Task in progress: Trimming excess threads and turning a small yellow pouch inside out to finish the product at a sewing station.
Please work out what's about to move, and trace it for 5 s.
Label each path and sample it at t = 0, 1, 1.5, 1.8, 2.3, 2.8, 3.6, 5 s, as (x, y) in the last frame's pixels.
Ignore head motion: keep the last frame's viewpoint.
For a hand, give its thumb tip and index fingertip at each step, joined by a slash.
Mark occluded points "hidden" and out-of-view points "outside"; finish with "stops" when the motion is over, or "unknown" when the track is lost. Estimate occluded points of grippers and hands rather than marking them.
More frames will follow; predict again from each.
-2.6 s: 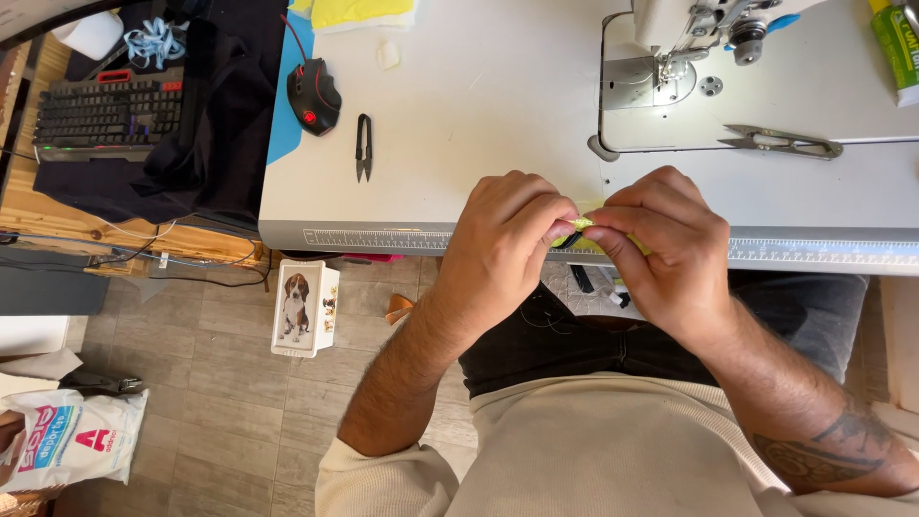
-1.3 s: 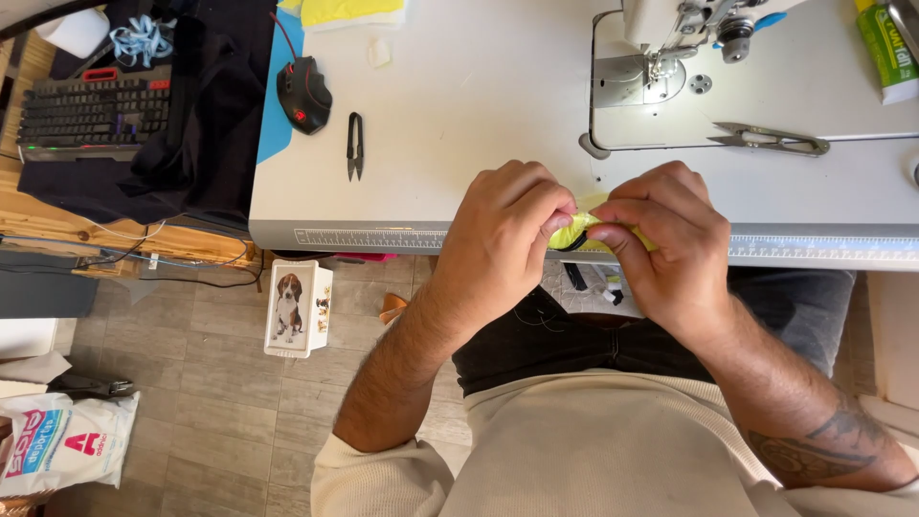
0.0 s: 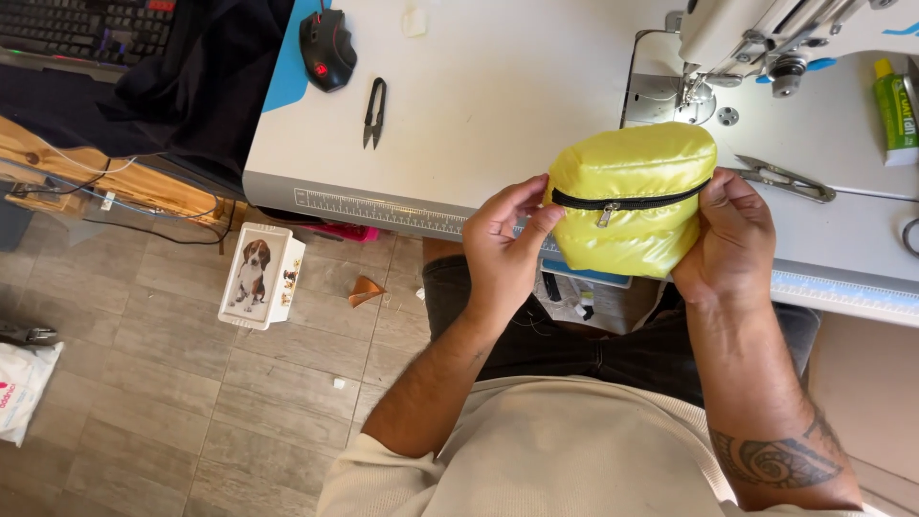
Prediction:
yellow zippered pouch with white lining: (630, 198) (599, 217) (583, 282) (610, 295) (627, 289) (616, 335) (599, 343) (606, 336)
left hand: (559, 209)/(546, 177) (527, 205)/(507, 188) (553, 292)/(539, 293) (587, 307)/(580, 322) (575, 276)/(577, 277) (597, 287)/(595, 284) (586, 281)/(585, 251) (596, 275)/(606, 285)
right hand: (710, 177)/(706, 193) (679, 225)/(691, 201) (670, 276)/(659, 293) (621, 337)/(621, 286) (607, 318)/(621, 290) (628, 311)/(628, 275) (634, 283)/(627, 266) (611, 288)/(606, 292)

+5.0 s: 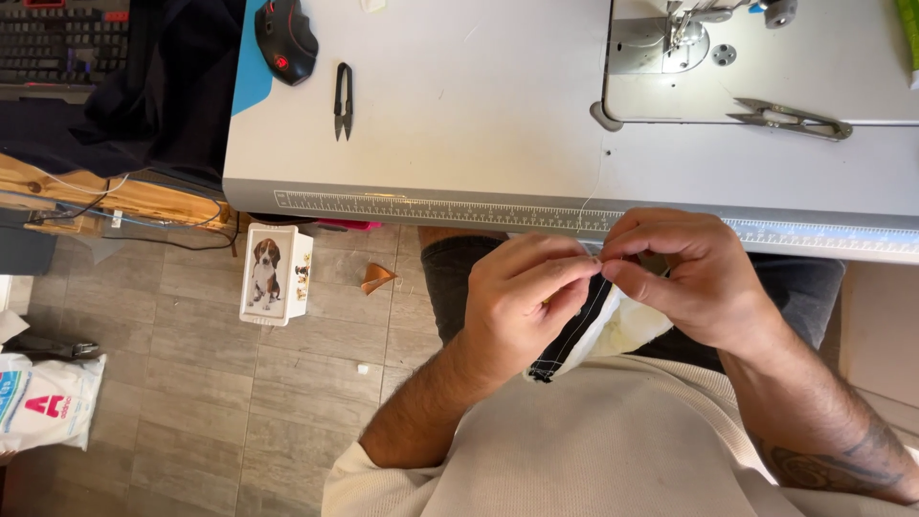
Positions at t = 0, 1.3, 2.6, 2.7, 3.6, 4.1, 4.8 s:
yellow zippered pouch with white lining: (600, 319) (609, 315) (583, 324) (584, 321) (585, 290) (586, 265) (573, 281)
left hand: (582, 255)/(592, 266) (586, 257)/(596, 257) (561, 250)/(568, 248) (561, 252)/(567, 243) (546, 224)/(552, 215) (496, 224)/(503, 217) (495, 231)/(493, 231)
right hand: (603, 265)/(598, 269) (602, 267)/(594, 275) (595, 262)/(597, 261) (597, 259)/(599, 259) (594, 253)/(591, 251) (681, 240)/(665, 213) (682, 292)/(653, 272)

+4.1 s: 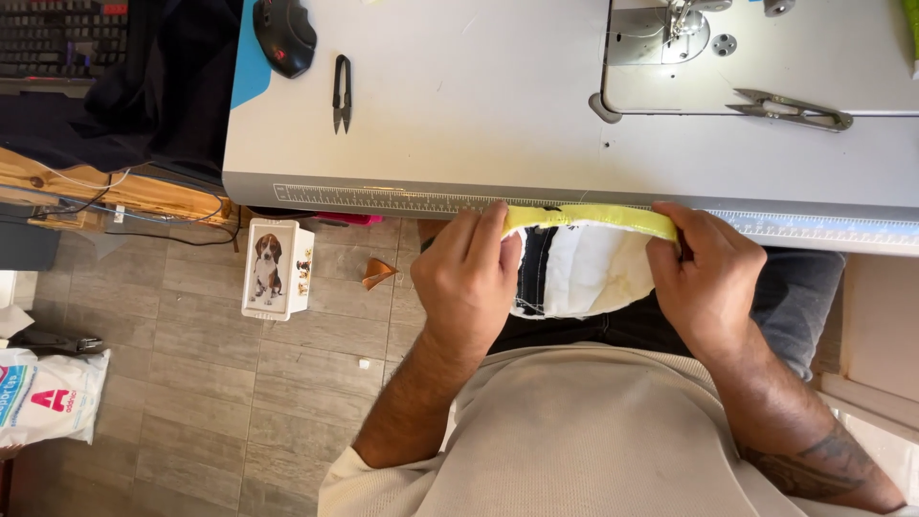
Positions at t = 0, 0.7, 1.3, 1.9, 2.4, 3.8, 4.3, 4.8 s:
yellow zippered pouch with white lining: (583, 260) (570, 276) (596, 297) (582, 290) (572, 286) (574, 315) (574, 322) (564, 320)
left hand: (494, 219)/(500, 211) (492, 226)/(491, 225) (526, 296)/(559, 260) (486, 270)/(501, 237) (476, 273)/(492, 247) (572, 332)/(598, 278) (584, 321)/(602, 275) (539, 298)/(572, 250)
right hand: (679, 235)/(662, 208) (678, 286)/(649, 266) (672, 299)/(664, 272) (674, 284)/(680, 236) (670, 275)/(662, 241) (620, 331)/(597, 285) (603, 335)/(611, 319) (621, 323)/(620, 300)

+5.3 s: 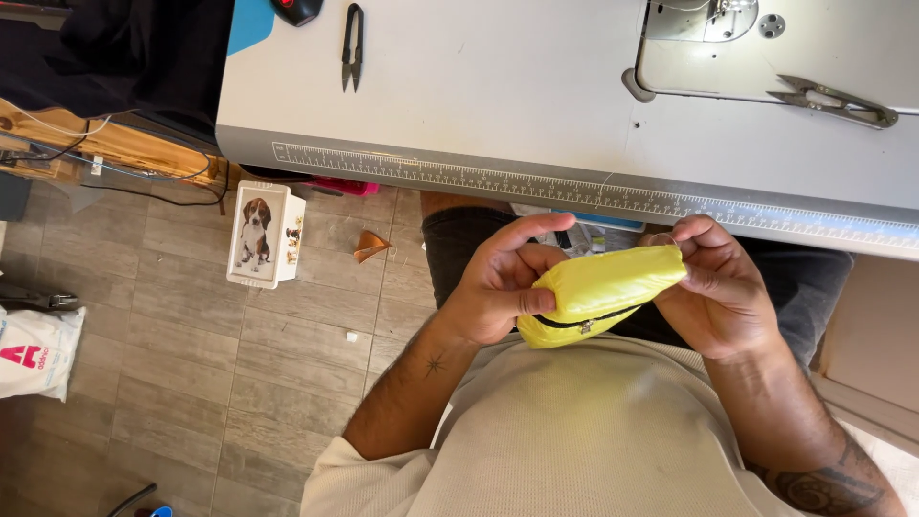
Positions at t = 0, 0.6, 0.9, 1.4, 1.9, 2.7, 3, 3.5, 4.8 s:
yellow zippered pouch with white lining: (596, 293) (577, 254) (531, 79) outside (482, 10) (625, 144) (664, 142) (670, 149) (608, 130)
silver metal thread snips: (836, 102) (836, 102) (836, 102) (836, 102) (836, 102) (730, 278) (702, 269) (701, 271) (670, 244)
left hand: (552, 302)/(567, 222) (488, 183)/(519, 177) (441, 5)/outside (510, 43)/outside outside (576, 280)/(573, 278) (610, 282)/(603, 267) (617, 288)/(608, 277) (597, 200)/(601, 162)
right hand: (677, 272)/(679, 239) (655, 242)/(638, 191) (680, 255)/(686, 190) (642, 194)/(665, 157) (807, 141)/(838, 103) (700, 299)/(681, 252) (670, 277)/(687, 251) (663, 276)/(682, 252) (633, 241)/(648, 200)

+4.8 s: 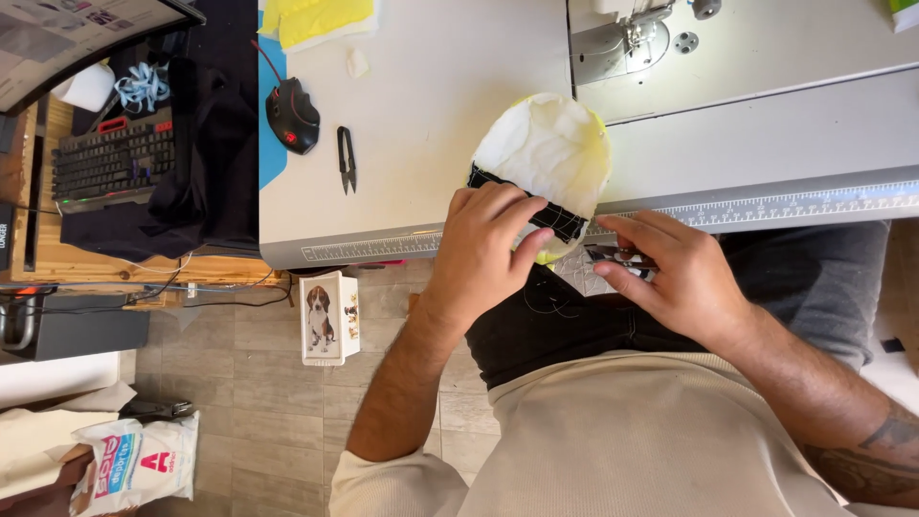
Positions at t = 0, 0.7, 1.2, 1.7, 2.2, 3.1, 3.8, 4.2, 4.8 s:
yellow zippered pouch with white lining: (541, 175) (556, 182) (566, 172) (497, 121) (520, 189) (528, 173) (558, 159) (452, 123) (509, 197)
silver metal thread snips: (626, 258) (632, 259) (625, 251) (643, 246) (602, 258) (626, 233) (799, 65) (792, 67) (779, 70)
left hand: (552, 235)/(548, 202) (439, 145)/(450, 142) (553, 178)/(566, 181) (317, 131)/(336, 131) (488, 175)/(505, 187) (498, 160)/(521, 171) (546, 240)/(519, 214) (424, 178)/(421, 185) (460, 266)/(467, 275)
right hand: (598, 261)/(604, 221) (601, 260)/(607, 216) (602, 259)/(608, 216) (623, 250)/(635, 210) (585, 259)/(601, 245) (607, 223)/(635, 229) (784, 81)/(808, 38) unknown

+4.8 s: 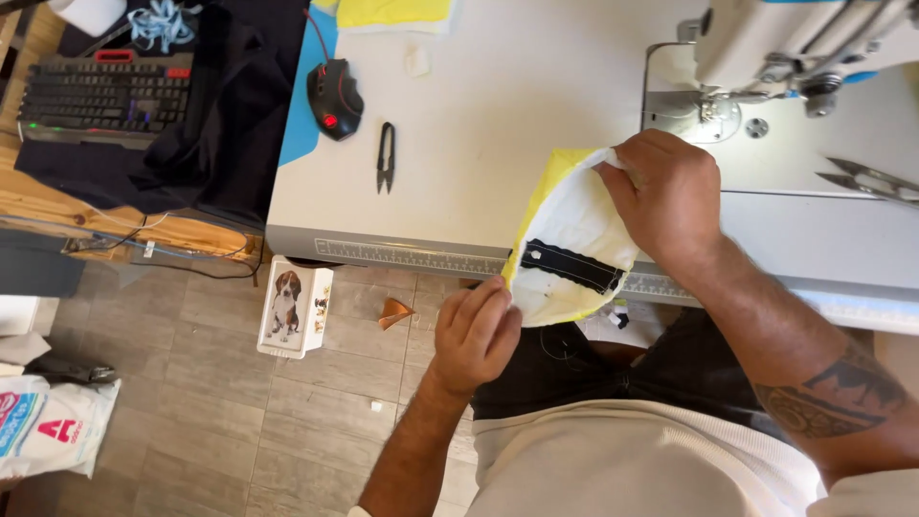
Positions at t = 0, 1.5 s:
yellow zippered pouch with white lining: (574, 237) (514, 143)
left hand: (511, 296)/(518, 307) (462, 223)/(456, 246)
right hand: (607, 161)/(613, 154) (551, 293)/(548, 263)

